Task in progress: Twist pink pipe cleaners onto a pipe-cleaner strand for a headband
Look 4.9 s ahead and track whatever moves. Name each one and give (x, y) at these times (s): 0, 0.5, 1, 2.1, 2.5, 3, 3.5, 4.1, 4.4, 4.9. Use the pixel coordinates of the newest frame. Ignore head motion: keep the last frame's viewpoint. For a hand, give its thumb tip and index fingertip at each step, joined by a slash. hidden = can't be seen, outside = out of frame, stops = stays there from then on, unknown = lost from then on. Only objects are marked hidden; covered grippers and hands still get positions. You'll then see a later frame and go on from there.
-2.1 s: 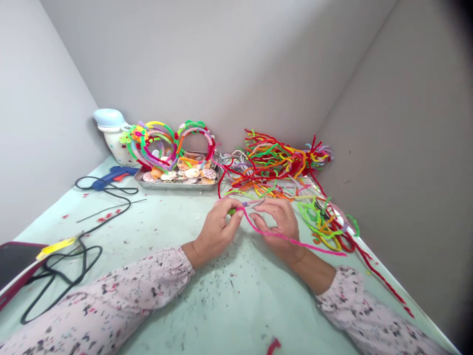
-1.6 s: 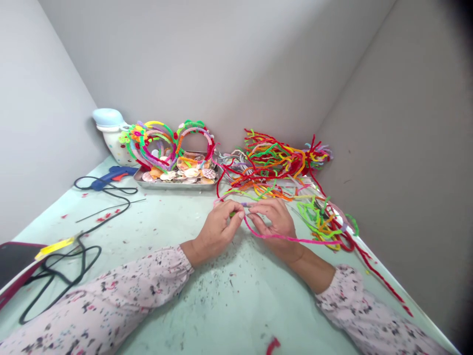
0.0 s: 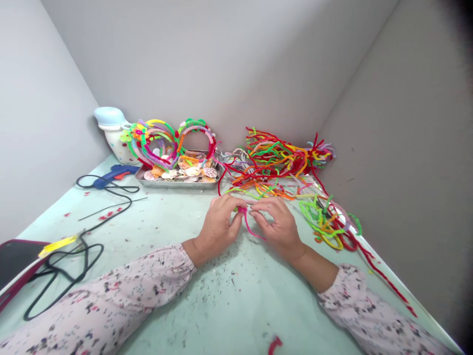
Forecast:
pink pipe cleaner: (250, 230) (249, 230) (250, 229) (251, 231) (250, 230) (249, 233) (249, 235) (250, 234) (250, 235) (257, 244)
left hand: (240, 214)/(247, 210) (243, 211)/(247, 209) (243, 212)/(247, 209) (245, 213)/(247, 211) (236, 214)/(248, 206) (241, 213)/(243, 216) stops

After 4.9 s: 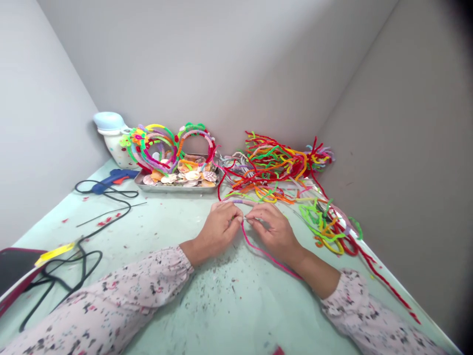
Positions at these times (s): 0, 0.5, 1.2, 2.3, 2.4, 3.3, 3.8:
left hand: (242, 217)/(242, 224) (243, 216)/(242, 223) (244, 215)/(242, 223) (239, 217)/(244, 220) (240, 219)/(245, 218) stops

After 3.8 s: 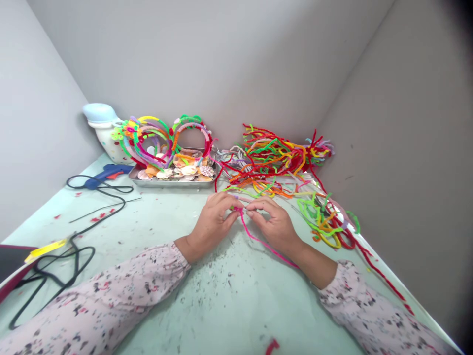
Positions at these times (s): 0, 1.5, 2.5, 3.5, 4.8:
pink pipe cleaner: (259, 241) (275, 235) (277, 215) (270, 200) (270, 199)

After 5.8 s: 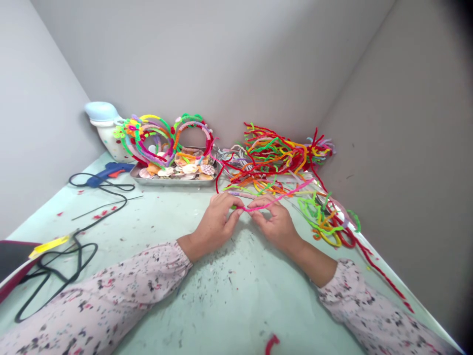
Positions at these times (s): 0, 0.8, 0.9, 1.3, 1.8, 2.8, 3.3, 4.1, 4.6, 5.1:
pink pipe cleaner: (275, 201) (276, 198) (275, 199) (273, 194) (269, 188) (266, 188) (252, 187) stops

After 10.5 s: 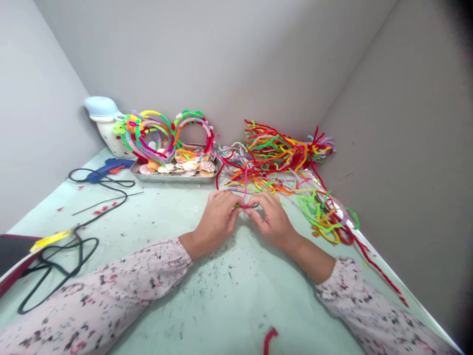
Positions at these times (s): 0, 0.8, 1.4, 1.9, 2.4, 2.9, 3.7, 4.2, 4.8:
pink pipe cleaner: (245, 189) (251, 195) (250, 206) (248, 211) (248, 211) (247, 210) (245, 203) (245, 210) (245, 213)
left hand: (240, 209)/(244, 208) (241, 209)/(244, 209) (242, 211)/(246, 211) (244, 211)/(247, 212) (244, 211)/(247, 212) (244, 211)/(247, 211) (235, 199)/(239, 198) (236, 204)/(241, 203) (238, 204)/(241, 207)
right hand: (248, 210)/(249, 207) (249, 210)/(251, 209) (250, 210)/(251, 212) (252, 209)/(252, 217) (252, 209)/(252, 216) (252, 209)/(250, 210) (253, 207)/(248, 203) (258, 204)/(258, 190) (254, 207)/(249, 198)

